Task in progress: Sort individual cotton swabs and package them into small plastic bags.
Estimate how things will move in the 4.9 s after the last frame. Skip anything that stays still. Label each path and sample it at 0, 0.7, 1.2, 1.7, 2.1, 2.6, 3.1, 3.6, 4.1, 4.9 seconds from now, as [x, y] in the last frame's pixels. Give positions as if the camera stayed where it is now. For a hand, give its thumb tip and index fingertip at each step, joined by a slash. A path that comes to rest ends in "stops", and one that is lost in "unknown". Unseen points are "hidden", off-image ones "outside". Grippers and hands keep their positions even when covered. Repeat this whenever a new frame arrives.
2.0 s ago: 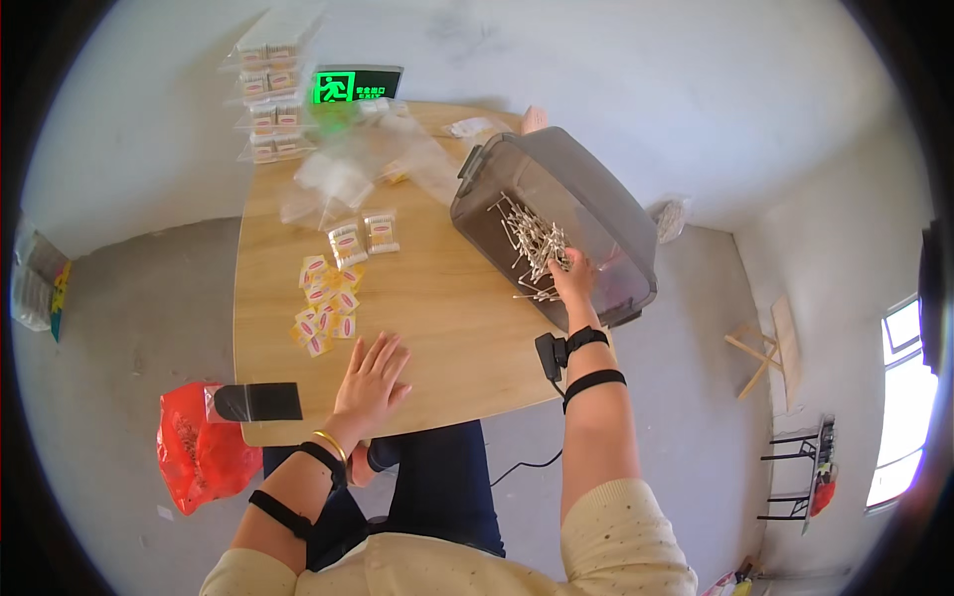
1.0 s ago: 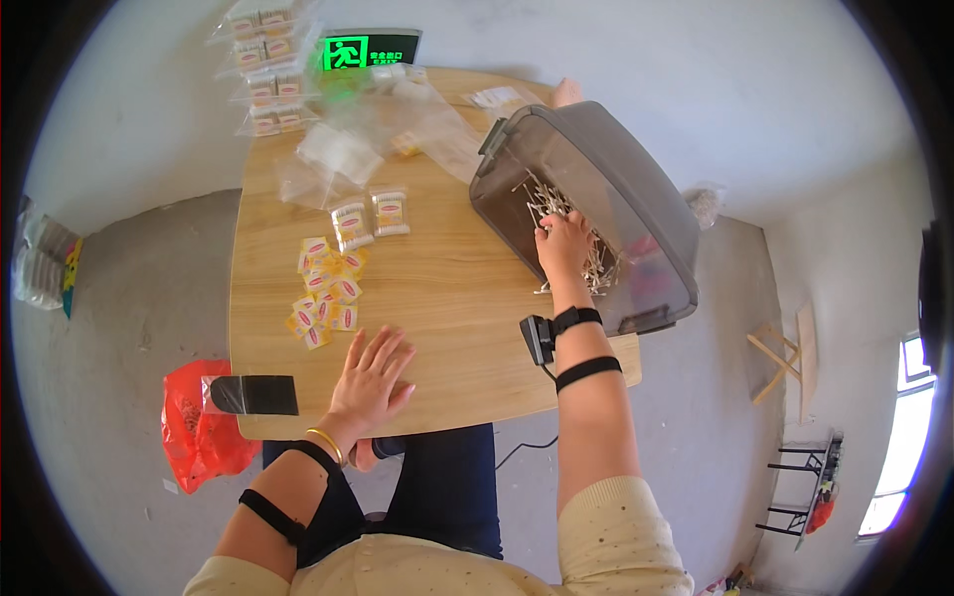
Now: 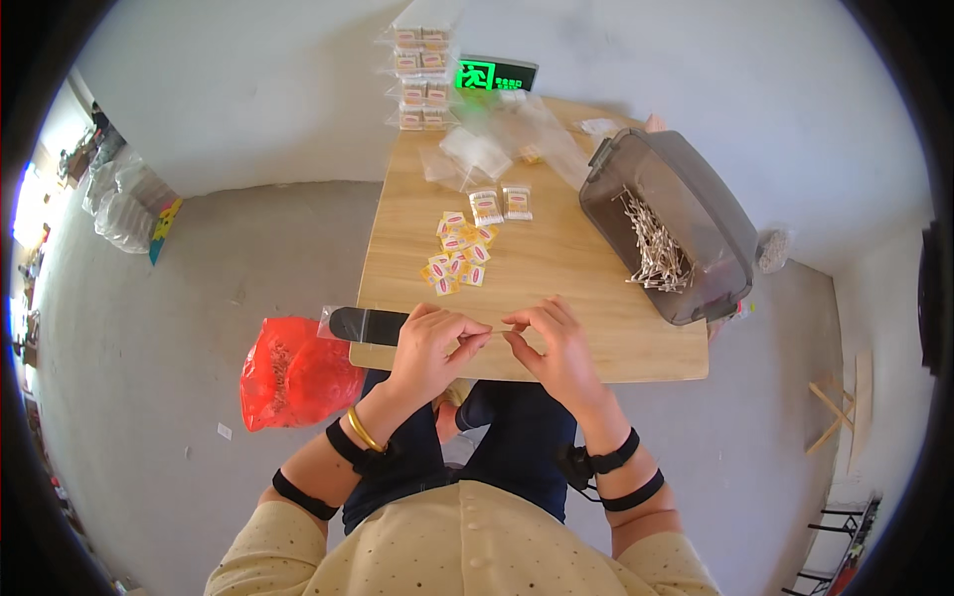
single cotton swab: [499, 331] [445, 384] [355, 389] hidden hidden hidden hidden hidden hidden hidden
loose handful of cotton swabs: hidden hidden hidden hidden hidden [646, 279] [595, 278] [549, 283] stops
left hand: [486, 338]/[483, 333] [427, 380]/[411, 393] [347, 397]/[339, 404] [272, 366]/[266, 364] [411, 321]/[409, 315] [473, 350]/[475, 310] [472, 350]/[473, 312] [475, 350]/[473, 305] [528, 313]/[518, 292] [480, 344]/[487, 319]
right hand: [513, 334]/[513, 325] [469, 378]/[471, 377] [366, 385]/[363, 376] [432, 365]/[431, 353] [562, 320]/[567, 313] [659, 295]/[648, 271] [607, 275]/[604, 267] [593, 318]/[598, 294] [586, 340]/[588, 325] [507, 339]/[512, 332]

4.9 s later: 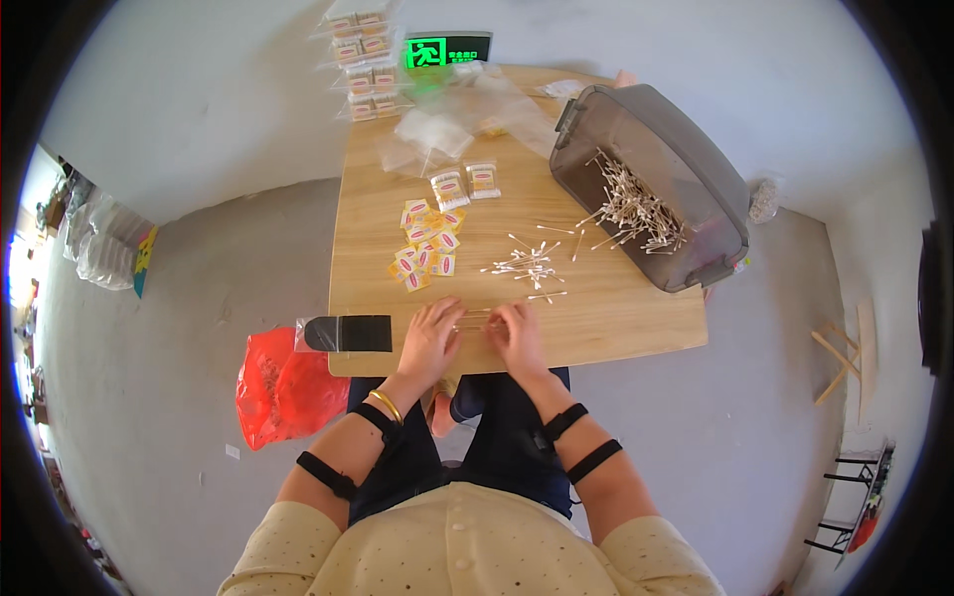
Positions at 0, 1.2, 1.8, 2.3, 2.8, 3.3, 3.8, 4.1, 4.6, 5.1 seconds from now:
single cotton swab: hidden hidden hidden hidden hidden hidden hidden hidden [509, 268] [203, 341]
aligned row of cotton swabs: [474, 316] [486, 325] [481, 323] [486, 325] [491, 325] [492, 324] [494, 323] [492, 322] [493, 320] hidden
left hand: [461, 336]/[464, 309] [479, 358]/[479, 315] [481, 356]/[462, 300] [485, 359]/[472, 308] [491, 356]/[485, 312] unknown
right hand: [488, 328]/[492, 320] [547, 311]/[550, 307] [503, 308]/[501, 304] [511, 309]/[506, 301] [535, 271]/[532, 264] [532, 274]/[536, 272] [522, 276]/[525, 271] [523, 273]/[527, 270] [522, 260]/[525, 259] [227, 339]/[211, 321]

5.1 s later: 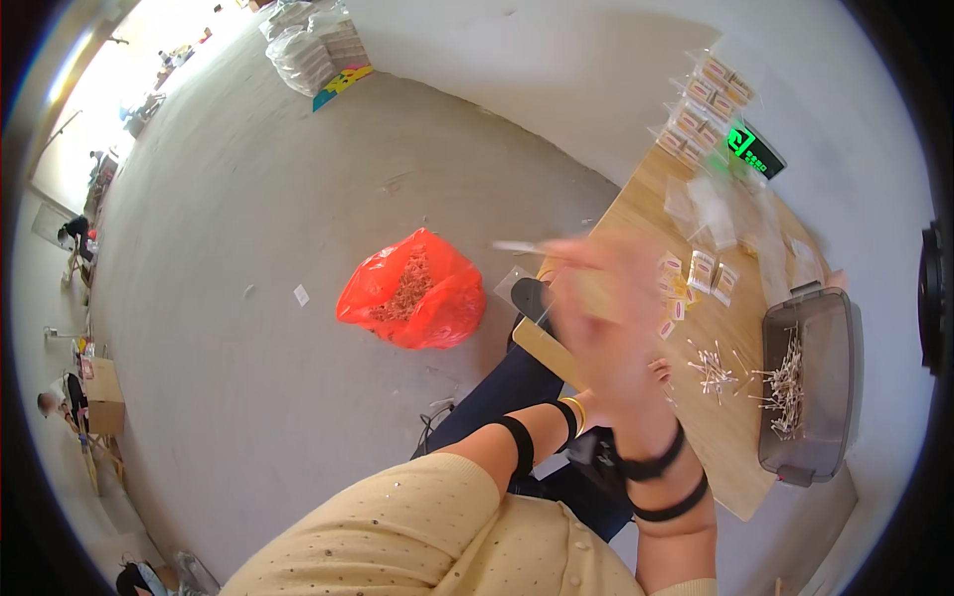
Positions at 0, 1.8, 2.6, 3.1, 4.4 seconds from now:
right hand: [550, 269]/[558, 243] [689, 361]/[689, 358] [697, 369]/[700, 365] [690, 376]/[693, 373] [679, 368]/[683, 366]

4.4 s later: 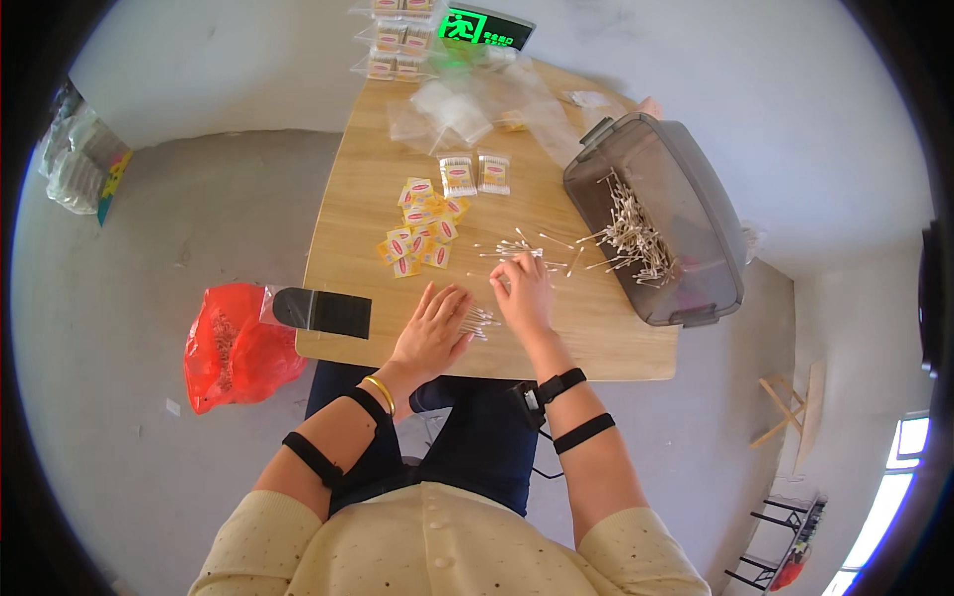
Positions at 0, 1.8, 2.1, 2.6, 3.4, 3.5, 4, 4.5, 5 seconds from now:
aligned row of cotton swabs: [475, 322] [451, 313] [451, 313] [455, 316] [457, 314] [459, 313] [460, 312] [471, 314] [461, 314]
left hand: [470, 336]/[469, 294] [454, 341]/[436, 284] [454, 342]/[439, 286] [455, 346]/[446, 292] [452, 339]/[444, 288] [452, 339]/[447, 288] [448, 341]/[447, 291] [473, 340]/[474, 287] [448, 339]/[435, 280]
right hand: [496, 280]/[498, 278] [439, 337]/[481, 294] [439, 333]/[477, 291] [458, 320]/[480, 286] [470, 313]/[475, 292] [472, 316]/[474, 303] [474, 317]/[477, 314] [506, 317]/[512, 300] [458, 340]/[498, 296]

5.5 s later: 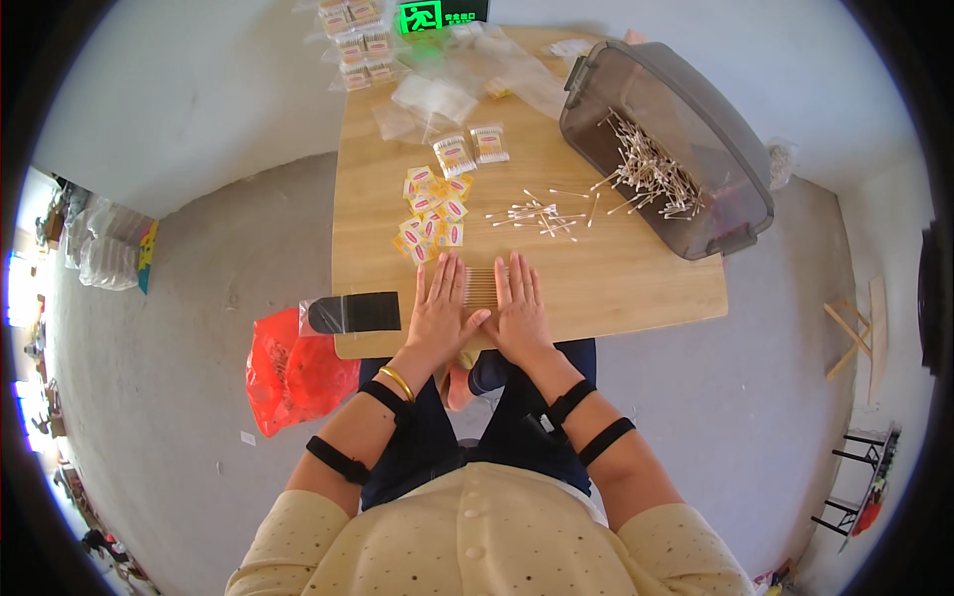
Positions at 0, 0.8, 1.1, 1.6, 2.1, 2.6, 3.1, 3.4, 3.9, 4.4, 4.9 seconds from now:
left hand: [489, 314]/[458, 261] [456, 312]/[469, 302] [455, 314]/[472, 304] [456, 318]/[474, 304] [459, 316]/[477, 300] [459, 317]/[478, 300] [462, 317]/[478, 301] [460, 313]/[472, 295] [462, 312]/[468, 288] [480, 313]/[452, 265] [479, 300]/[446, 251]
right hand: [480, 311]/[505, 259] [536, 294]/[541, 265] [536, 294]/[542, 265] [537, 293]/[542, 265] [520, 314]/[516, 286] [496, 315]/[489, 292] [495, 307]/[491, 285] [497, 298]/[493, 278] [499, 289]/[493, 271] [497, 313]/[512, 263] [477, 312]/[498, 264]

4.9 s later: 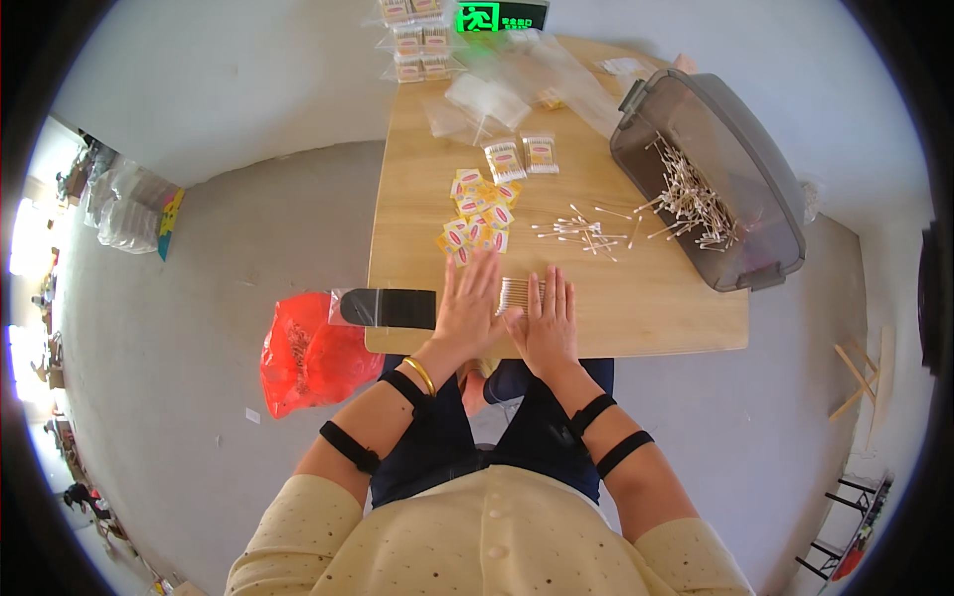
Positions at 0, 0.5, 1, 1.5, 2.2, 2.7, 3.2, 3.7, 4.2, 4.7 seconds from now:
aligned row of cotton swabs: [520, 295] [519, 295] [517, 297] [515, 296] [425, 298] [411, 301] [406, 301] stops
yellow and white label card: [449, 243] [446, 234] [511, 292] [515, 291] [420, 295] [404, 298] [399, 298] stops
small clear plastic bag: [353, 307] [353, 307] [353, 307] [353, 307] [368, 304] [378, 302] [385, 302] [390, 304] [388, 305] [375, 303]
left hand: [514, 306]/[486, 255] [451, 243]/[437, 234] [501, 282]/[498, 276] [493, 270]/[487, 264] [387, 311]/[377, 308] [385, 303]/[375, 305] [388, 309]/[377, 305] [389, 301]/[386, 285] [382, 298]/[376, 296] [380, 300]/[353, 273]
right hand: [509, 319]/[536, 273] [511, 317]/[537, 271] [507, 315]/[533, 271] [507, 315]/[527, 271] [419, 316]/[428, 275] [410, 318]/[415, 278] [408, 319]/[410, 281] unknown

